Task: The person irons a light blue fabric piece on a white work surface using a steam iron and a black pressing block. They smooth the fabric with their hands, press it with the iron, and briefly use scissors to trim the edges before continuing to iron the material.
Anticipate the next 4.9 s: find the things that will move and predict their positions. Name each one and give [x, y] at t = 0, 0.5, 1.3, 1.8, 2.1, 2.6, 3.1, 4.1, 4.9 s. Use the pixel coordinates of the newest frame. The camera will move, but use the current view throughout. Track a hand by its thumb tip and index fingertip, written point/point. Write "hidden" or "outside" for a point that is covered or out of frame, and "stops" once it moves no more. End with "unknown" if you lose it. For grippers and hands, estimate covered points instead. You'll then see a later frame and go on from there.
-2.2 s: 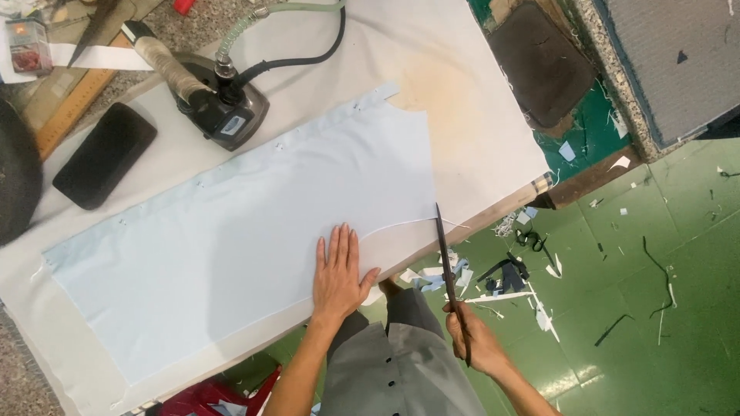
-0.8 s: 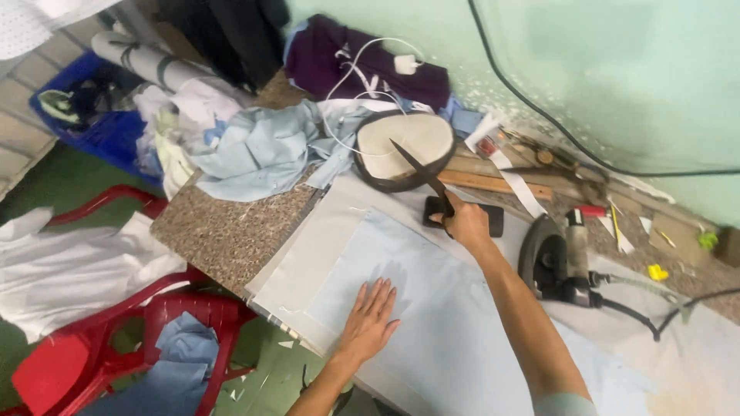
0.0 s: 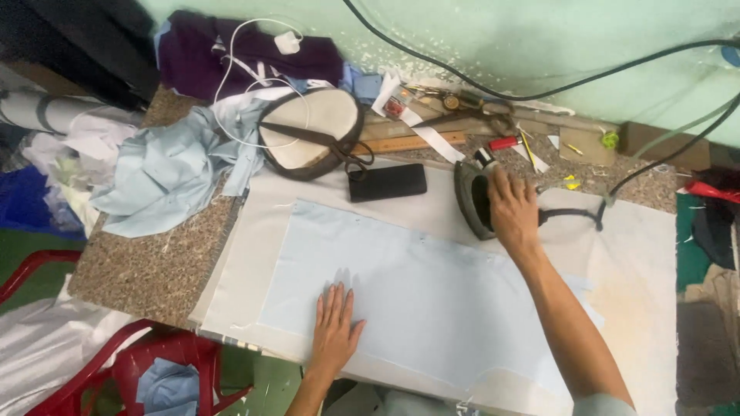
large black tailor's scissors: [330, 141] [330, 141] [330, 141] [330, 141] [330, 141] [330, 141] [338, 138] [313, 117] [313, 117]
steam iron: [488, 199] [510, 194] [510, 194] [510, 194] [510, 194] [505, 193] [511, 258] [509, 244] [525, 244]
black rectangular pressing block: [387, 183] [387, 183] [387, 183] [387, 183] [387, 183] [387, 183] [387, 183] [388, 192] [522, 341]
light blue cut fabric panel: [422, 298] [432, 301] [425, 300] [434, 338] [438, 342] [426, 342] stops
left hand: [365, 320]/[351, 291] [363, 309]/[344, 278] [364, 318]/[346, 288] [360, 373]/[342, 339] [379, 370]/[357, 338] [367, 368]/[338, 342] [368, 178]/[353, 155] [406, 205]/[406, 177] [464, 336]/[453, 302]
right hand: [497, 197]/[490, 173] [506, 353]/[526, 338] [508, 328]/[522, 308] [514, 390]/[531, 362] [503, 331]/[516, 316] [472, 203]/[495, 196] [510, 286]/[515, 266] [503, 265]/[533, 231] [513, 227]/[517, 229]

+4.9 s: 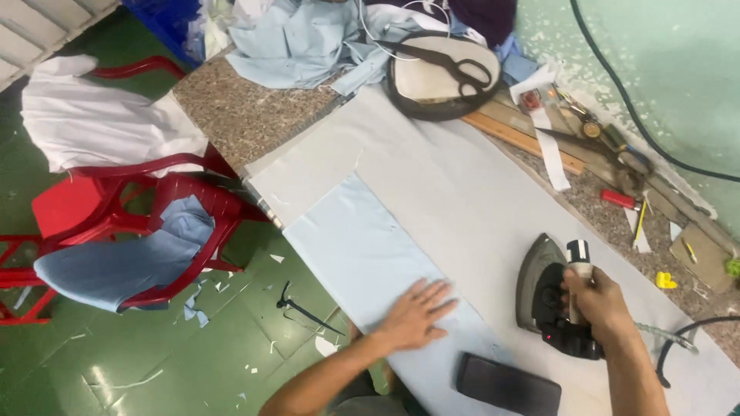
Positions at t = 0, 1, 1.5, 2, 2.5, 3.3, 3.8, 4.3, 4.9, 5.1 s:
steam iron: [563, 298] [405, 244] [397, 243] [410, 254] [382, 207] [376, 205] [359, 196] [349, 183] [342, 183] [335, 174]
black rectangular pressing block: [509, 385] [509, 385] [509, 385] [509, 385] [509, 385] [489, 370] [420, 278] [405, 268] stops
left hand: [451, 334]/[460, 301] [347, 203]/[346, 174] [331, 234]/[318, 210] [358, 209]/[360, 184] [339, 190]/[341, 171] [514, 374]/[529, 365] [428, 309]/[430, 280] [339, 232]/[307, 214] stops
right hand: [568, 270]/[569, 275] [386, 235]/[411, 231] [382, 225]/[399, 212] [390, 242]/[413, 238] [365, 193]/[386, 191] [354, 185]/[381, 184] [338, 181]/[362, 175] [327, 169]/[348, 166] [322, 171]/[341, 165] [316, 163]/[336, 156]

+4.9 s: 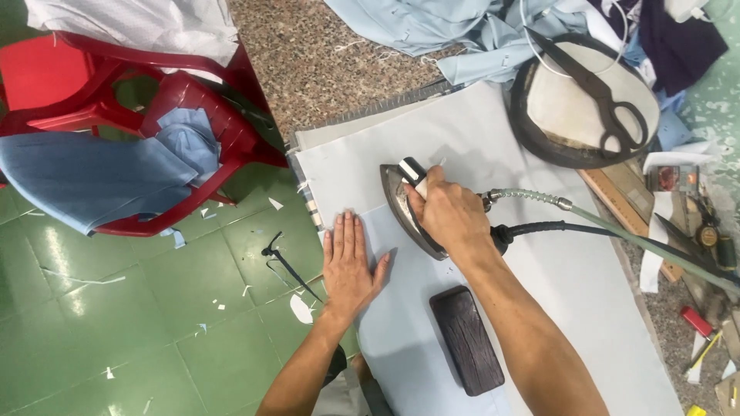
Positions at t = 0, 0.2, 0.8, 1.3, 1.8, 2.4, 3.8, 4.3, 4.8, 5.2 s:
steam iron: [423, 209] [418, 194] [427, 217] [424, 218] [423, 205] [420, 202] [429, 153] [523, 296] [477, 322] [493, 395]
black rectangular pressing block: [467, 340] [467, 340] [467, 340] [467, 340] [467, 340] [462, 338] [441, 278] [406, 178] stops
left hand: [391, 256]/[359, 219] [390, 256]/[359, 218] [389, 255]/[359, 219] [389, 255]/[358, 218] [389, 260]/[359, 222] [464, 370]/[495, 357] [452, 302]/[474, 292] [400, 204]/[436, 177] [413, 205]/[433, 184] outside
right hand: [409, 191]/[433, 190] [404, 177]/[430, 175] [414, 188]/[437, 194] [411, 191]/[434, 201] [407, 177]/[432, 187] [406, 174]/[435, 178] [413, 135]/[437, 136] [503, 283]/[528, 286] [461, 303]/[479, 306] [478, 371]/[500, 369]

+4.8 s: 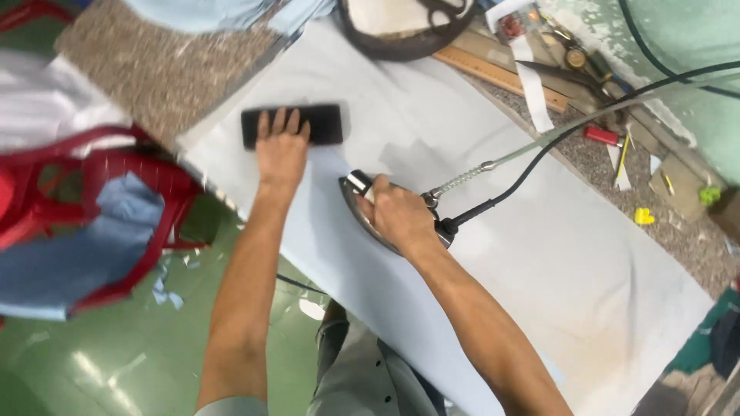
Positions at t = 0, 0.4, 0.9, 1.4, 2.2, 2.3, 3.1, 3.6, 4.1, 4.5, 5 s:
steam iron: [384, 213] [439, 272] [486, 306] [483, 296] [493, 310] [504, 322] [565, 377] [564, 378] [562, 374] [557, 371] [558, 358]
left hand: [305, 149]/[311, 123] [522, 370]/[498, 334] [584, 415]/[554, 365] [584, 415]/[557, 367] outside/[560, 371] outside/[561, 371] outside outside outside outside [387, 318]/[395, 299]
right hand: [360, 203]/[381, 200] [413, 257]/[435, 248] [461, 293]/[482, 285] [459, 284]/[483, 278] [468, 294]/[491, 286] [480, 307]/[503, 298] [544, 361]/[567, 357] [543, 362]/[567, 358] [542, 357]/[565, 355] stops

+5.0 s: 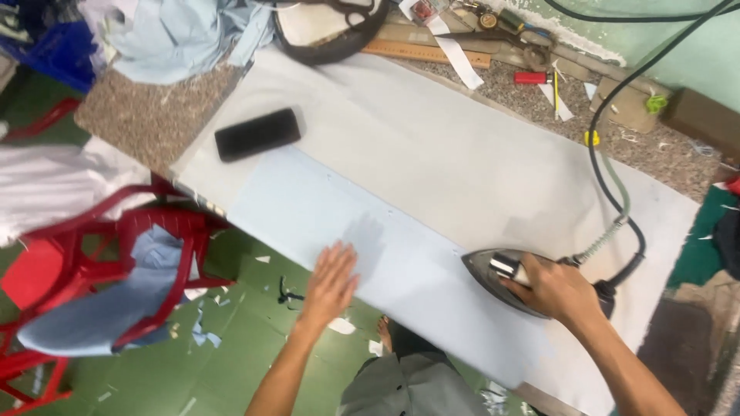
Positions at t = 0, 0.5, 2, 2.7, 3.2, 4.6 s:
steam iron: [524, 281] [451, 225] [557, 293] [565, 301] [576, 302] [602, 191]
black rectangular pressing block: [258, 134] [258, 131] [455, 240] [482, 243] [484, 243] [457, 183]
left hand: [358, 276]/[358, 255] [285, 146]/[280, 109] [451, 261]/[476, 249] [473, 264]/[497, 251] [473, 265]/[497, 251] [456, 209]/[468, 181]
right hand: [506, 284]/[529, 276] [423, 235]/[444, 227] [570, 271]/[575, 298] [589, 279]/[588, 308] [598, 280]/[600, 307] [601, 161]/[620, 169]

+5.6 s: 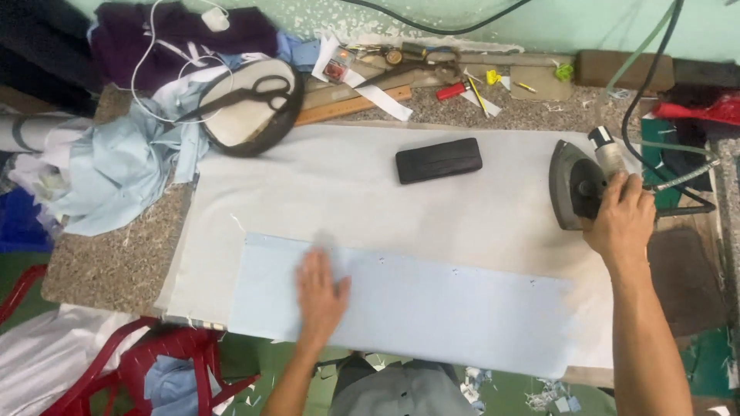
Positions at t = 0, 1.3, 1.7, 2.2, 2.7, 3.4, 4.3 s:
steam iron: [587, 185] [536, 216] [501, 229] [429, 264] [501, 276] [520, 281] [609, 268]
black rectangular pressing block: [438, 159] [426, 254] [364, 258] [361, 260] [416, 263] [419, 265] [528, 266]
left hand: [349, 279]/[326, 256] [431, 274]/[443, 245] [374, 279]/[382, 256] [359, 284]/[374, 265] [411, 283]/[428, 265] [412, 284]/[427, 265] [516, 288]/[534, 267]
right hand: [584, 220]/[623, 172] [526, 198]/[541, 188] [488, 216]/[503, 202] [417, 246]/[433, 251] [507, 250]/[518, 266] [527, 255]/[538, 271] [611, 242]/[625, 255]

